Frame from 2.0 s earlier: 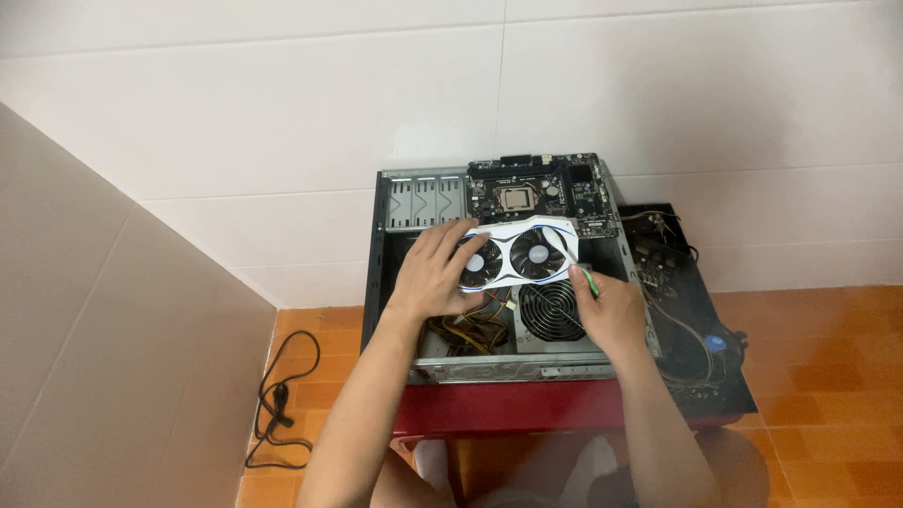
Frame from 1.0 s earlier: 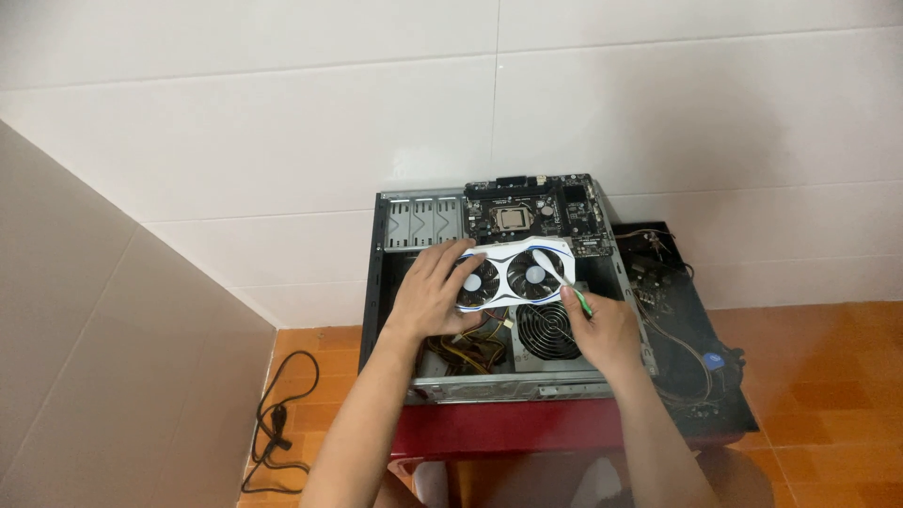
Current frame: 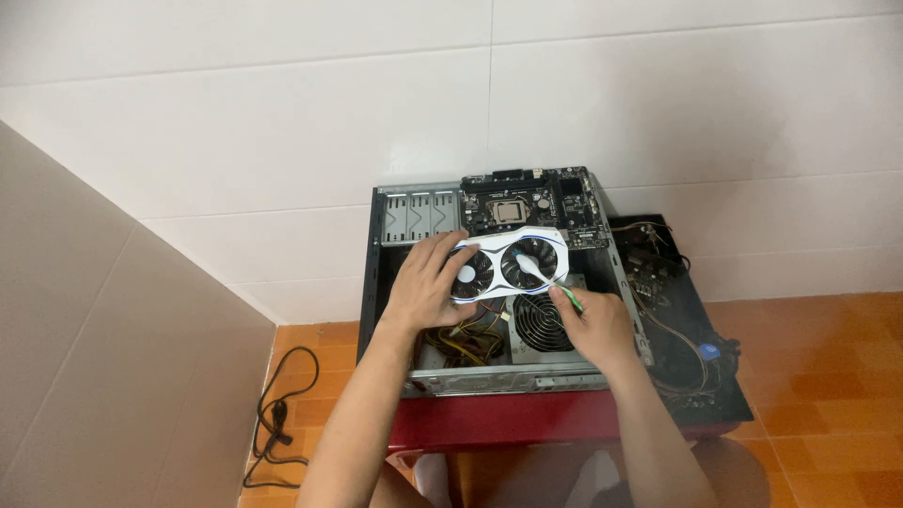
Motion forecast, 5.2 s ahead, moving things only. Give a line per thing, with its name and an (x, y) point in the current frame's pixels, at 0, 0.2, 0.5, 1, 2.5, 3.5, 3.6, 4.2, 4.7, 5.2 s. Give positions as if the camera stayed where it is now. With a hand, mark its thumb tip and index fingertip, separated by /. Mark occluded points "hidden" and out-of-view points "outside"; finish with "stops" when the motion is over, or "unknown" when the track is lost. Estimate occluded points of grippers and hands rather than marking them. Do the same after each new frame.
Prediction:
white dual-fan graphics card: (498, 268) (497, 266) (497, 266) (499, 269) (497, 267) (496, 267) (498, 269) (498, 266) (487, 256) (515, 285)
green and white toothbrush: (557, 285) (573, 277) (560, 285) (571, 279) (557, 285) (547, 289) (545, 293) (539, 297) (556, 286) (563, 294)
left hand: (475, 297)/(476, 242) (475, 295)/(475, 242) (476, 294)/(476, 242) (476, 296)/(479, 245) (473, 297)/(474, 241) (475, 297)/(475, 242) (476, 299)/(475, 243) (476, 299)/(474, 242) (477, 292)/(460, 233) (478, 304)/(507, 273)
right hand: (555, 290)/(575, 330) (572, 278)/(583, 320) (558, 286)/(574, 325) (570, 281)/(583, 322) (556, 287)/(573, 329) (548, 294)/(569, 334) (545, 297)/(568, 336) (540, 303)/(566, 340) (554, 289)/(573, 328) (533, 300)/(560, 296)

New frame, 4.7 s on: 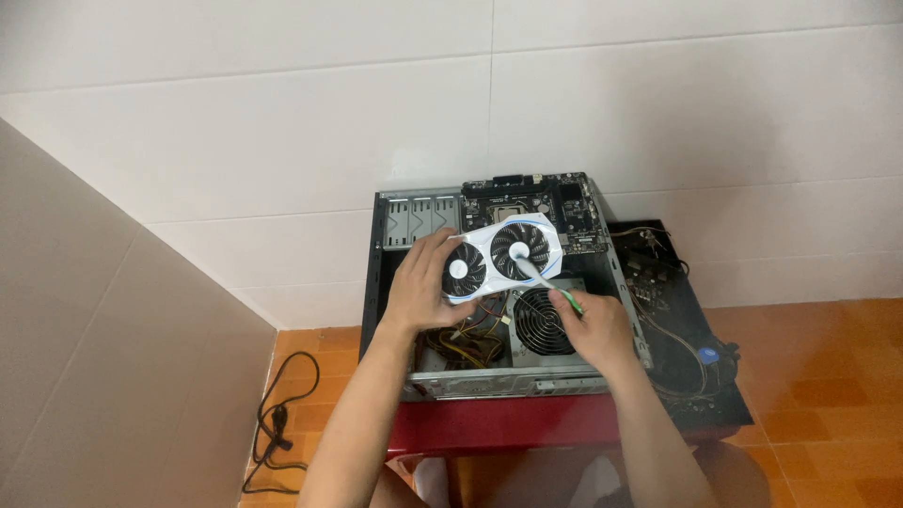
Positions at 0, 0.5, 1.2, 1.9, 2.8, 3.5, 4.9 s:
white dual-fan graphics card: (488, 260) (515, 288) (517, 277) (516, 266) (492, 263) (482, 254) (495, 270)
green and white toothbrush: (556, 289) (563, 297) (583, 238) (582, 257) (548, 284) (571, 270) (564, 278)
left hand: (477, 295)/(461, 237) (479, 308)/(508, 277) (473, 270)/(500, 245) (535, 304)/(494, 221) (486, 293)/(499, 222) (486, 284)/(483, 213) (488, 301)/(504, 233)
right hand: (555, 293)/(573, 331) (533, 304)/(560, 300) (525, 275)/(564, 271) (514, 278)/(558, 274) (552, 285)/(568, 325) (576, 274)/(577, 310) (565, 281)/(580, 324)

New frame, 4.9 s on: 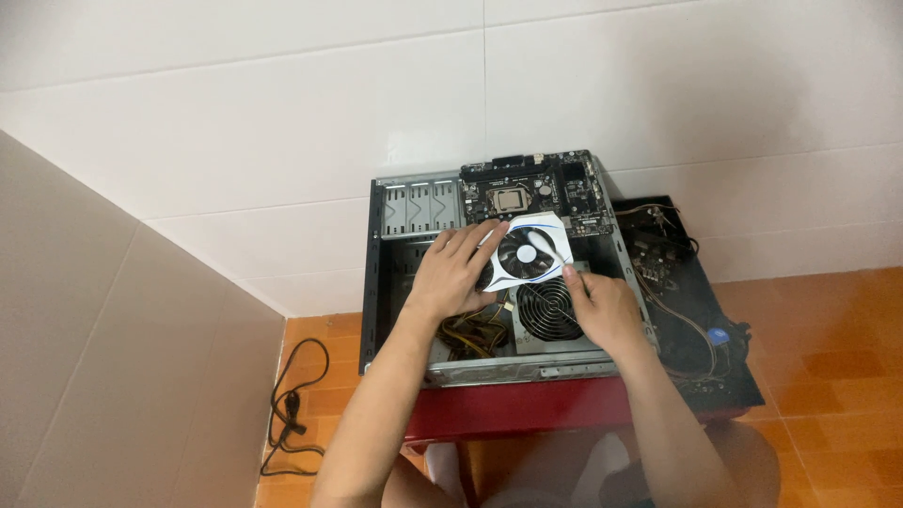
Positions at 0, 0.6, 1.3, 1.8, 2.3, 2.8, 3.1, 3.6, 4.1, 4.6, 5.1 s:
green and white toothbrush: (567, 267) (562, 270) (573, 261) (574, 261) (575, 265) (582, 260) (555, 282) (568, 273) (574, 268) (579, 264) (564, 274)
left hand: (490, 291)/(505, 223) (492, 295)/(506, 225) (497, 293)/(505, 224) (495, 288)/(503, 219) (494, 289)/(498, 218) (501, 296)/(489, 220) (499, 288)/(481, 214) (497, 288)/(507, 223) (495, 299)/(516, 234) (501, 299)/(518, 236) (493, 297)/(504, 228)
right hand: (569, 270)/(585, 313) (567, 272)/(582, 318) (576, 261)/(583, 308) (576, 264)/(586, 312) (576, 268)/(588, 313) (586, 262)/(594, 309) (560, 283)/(580, 325) (573, 272)/(583, 315) (574, 271)/(582, 310) (576, 266)/(587, 311) (561, 281)/(563, 300)

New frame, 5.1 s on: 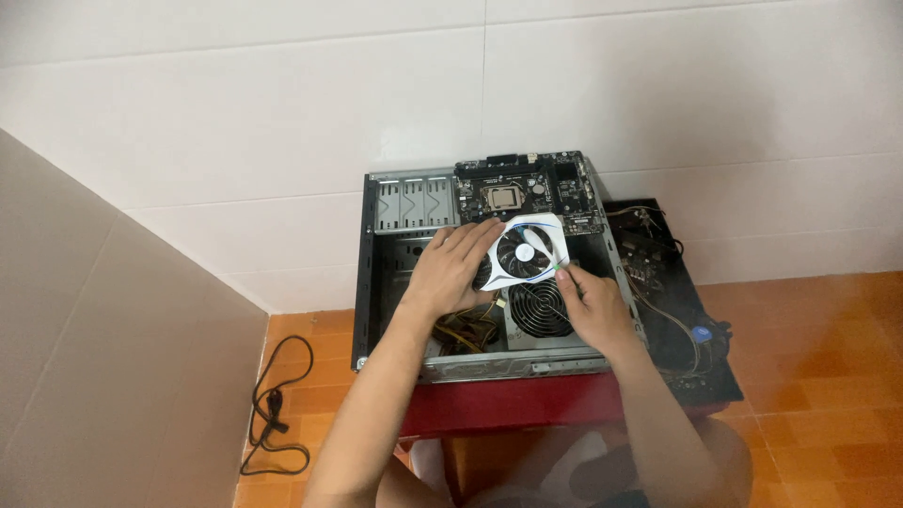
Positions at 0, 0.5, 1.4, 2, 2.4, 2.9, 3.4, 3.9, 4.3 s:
right hand: (557, 275)/(558, 294) (561, 264)/(567, 297) (558, 268)/(570, 304) (557, 272)/(569, 308) (566, 265)/(573, 305) (565, 262)/(568, 299) (567, 261)/(566, 291) (570, 259)/(568, 293) (568, 261)/(571, 299)

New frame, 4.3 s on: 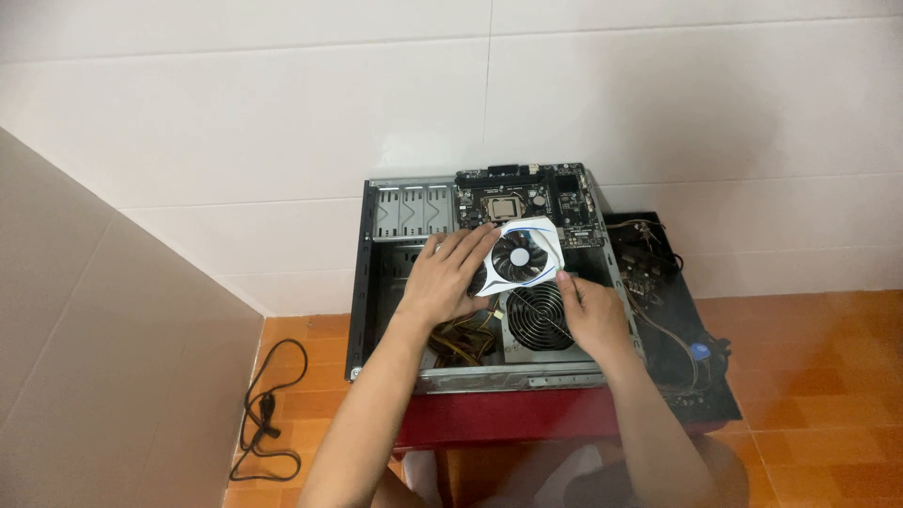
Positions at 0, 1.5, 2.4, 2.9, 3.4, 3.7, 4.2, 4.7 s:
green and white toothbrush: (562, 271) (549, 281) (562, 271) (561, 272) (565, 271) (549, 280) (550, 287) (565, 278)
left hand: (484, 296)/(496, 230) (484, 298)/(500, 231) (485, 285)/(476, 219) (484, 288)/(483, 220) (484, 289)/(492, 225) (484, 291)/(495, 226) (489, 292)/(479, 220) (494, 295)/(475, 220)
right hand: (565, 275)/(567, 313) (551, 286)/(564, 325) (565, 276)/(566, 311) (567, 275)/(573, 313) (568, 274)/(571, 312) (553, 284)/(567, 320) (552, 288)/(567, 327) (564, 278)/(569, 311)

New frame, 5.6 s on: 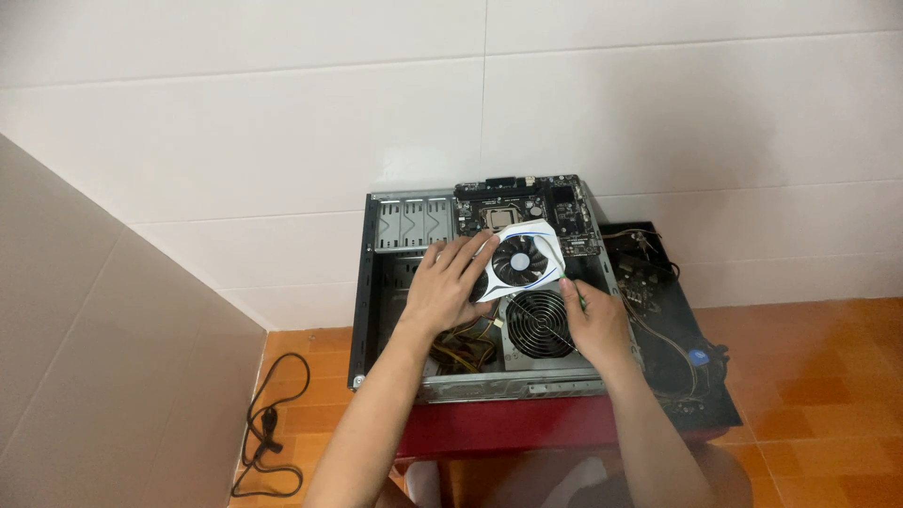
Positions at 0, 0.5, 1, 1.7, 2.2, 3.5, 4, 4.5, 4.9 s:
white dual-fan graphics card: (490, 268) (491, 270) (491, 272) (492, 272) (486, 270) (483, 261) (494, 277) (509, 284) (499, 289)
green and white toothbrush: (566, 278) (562, 279) (556, 280) (563, 279) (564, 280) (565, 279) (589, 267) (604, 267) (600, 292)
left hand: (488, 298)/(497, 236) (490, 300)/(500, 239) (488, 301)/(502, 242) (488, 302)/(501, 240) (489, 299)/(492, 235) (485, 291)/(486, 227) (488, 307)/(507, 247) (499, 306)/(527, 258) (495, 302)/(493, 268)
right hand: (568, 282)/(570, 320) (562, 284)/(567, 318) (558, 286)/(565, 322) (564, 281)/(570, 323) (563, 281)/(568, 322) (569, 281)/(571, 318) (586, 275)/(584, 302) (553, 300)/(588, 301) (555, 306)/(586, 315)

